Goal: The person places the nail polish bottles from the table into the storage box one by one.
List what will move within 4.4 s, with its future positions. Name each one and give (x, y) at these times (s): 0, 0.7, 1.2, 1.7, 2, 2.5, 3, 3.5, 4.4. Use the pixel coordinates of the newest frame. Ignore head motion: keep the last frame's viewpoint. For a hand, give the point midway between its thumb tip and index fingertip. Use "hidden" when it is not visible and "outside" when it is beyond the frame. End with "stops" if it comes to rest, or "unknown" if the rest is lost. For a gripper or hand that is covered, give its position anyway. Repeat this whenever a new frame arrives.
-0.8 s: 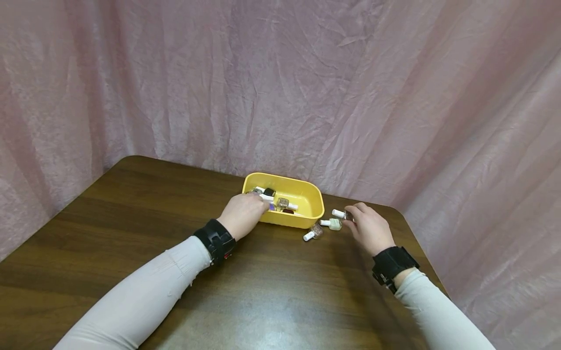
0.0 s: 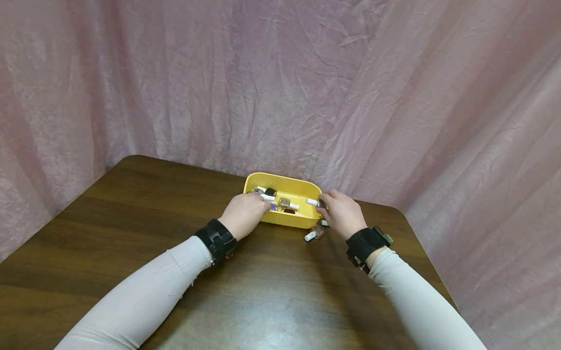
glitter nail polish bottle with white cap: (316, 203) (305, 204) (302, 205) (302, 207) (303, 208) stops
right hand: (315, 204) (305, 208) (303, 211) (304, 211) (305, 211) (305, 214) (304, 215) (303, 215) (302, 203)

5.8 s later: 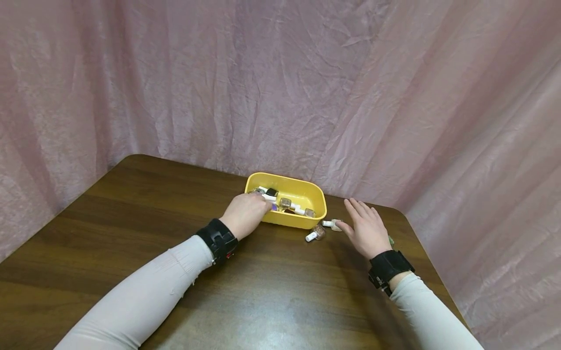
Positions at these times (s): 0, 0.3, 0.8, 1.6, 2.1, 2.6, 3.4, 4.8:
dark green nail polish bottle with black cap: (391, 240) (391, 240) (391, 240) (391, 240) (383, 237) (382, 237) (383, 237) (361, 218)
right hand: (338, 210) (349, 215) (364, 222) (374, 230) (377, 235) (378, 239) (379, 241) (357, 221)

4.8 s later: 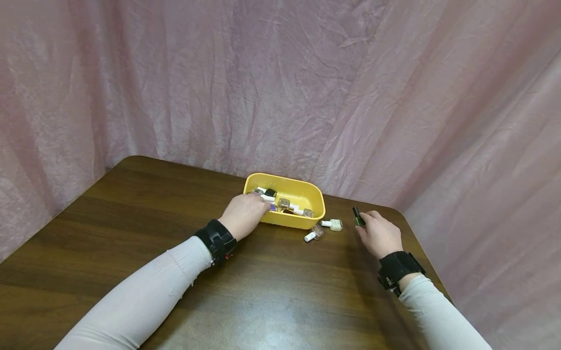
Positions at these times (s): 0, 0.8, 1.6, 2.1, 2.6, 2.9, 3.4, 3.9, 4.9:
dark green nail polish bottle with black cap: (359, 218) (339, 205) (313, 200) (307, 201) (304, 202) (304, 203) (304, 205) (303, 205) (297, 204)
right hand: (355, 221) (335, 208) (310, 203) (303, 205) (300, 206) (300, 207) (300, 209) (299, 210) (307, 200)

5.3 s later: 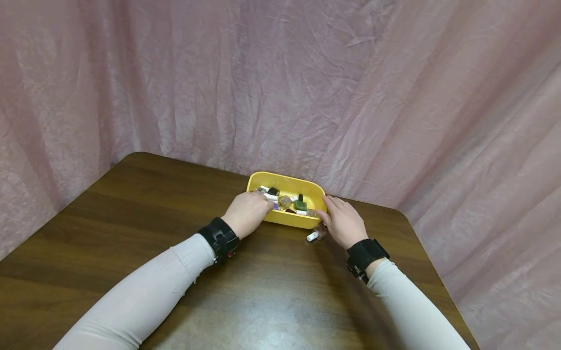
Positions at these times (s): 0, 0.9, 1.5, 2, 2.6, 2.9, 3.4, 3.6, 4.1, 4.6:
right hand: (318, 204) (333, 215) (332, 221) (331, 222) (332, 223) (333, 223) (332, 225) (333, 225) (335, 227) (339, 224)

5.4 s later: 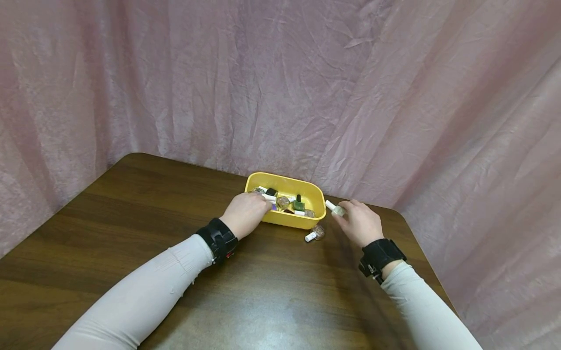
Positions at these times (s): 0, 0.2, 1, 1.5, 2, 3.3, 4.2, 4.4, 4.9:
pale mint nail polish bottle with white cap: (335, 209) (330, 207) (312, 205) (306, 207) stops
right hand: (333, 211) (328, 209) (309, 207) (305, 209) (303, 211) (303, 213) (309, 205) (313, 209) (322, 221)

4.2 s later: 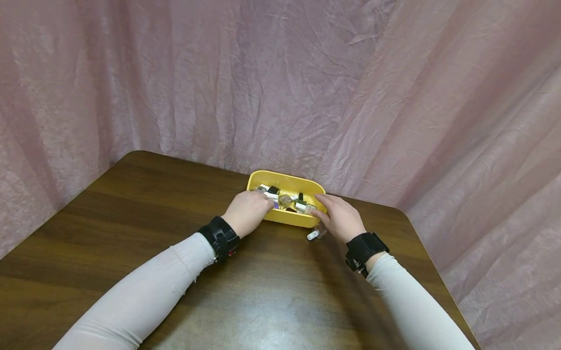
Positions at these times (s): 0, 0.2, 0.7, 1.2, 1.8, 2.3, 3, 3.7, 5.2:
right hand: (311, 204) (315, 208) (324, 220) (321, 230) (316, 233) (315, 233) (314, 236) (314, 237) (320, 230)

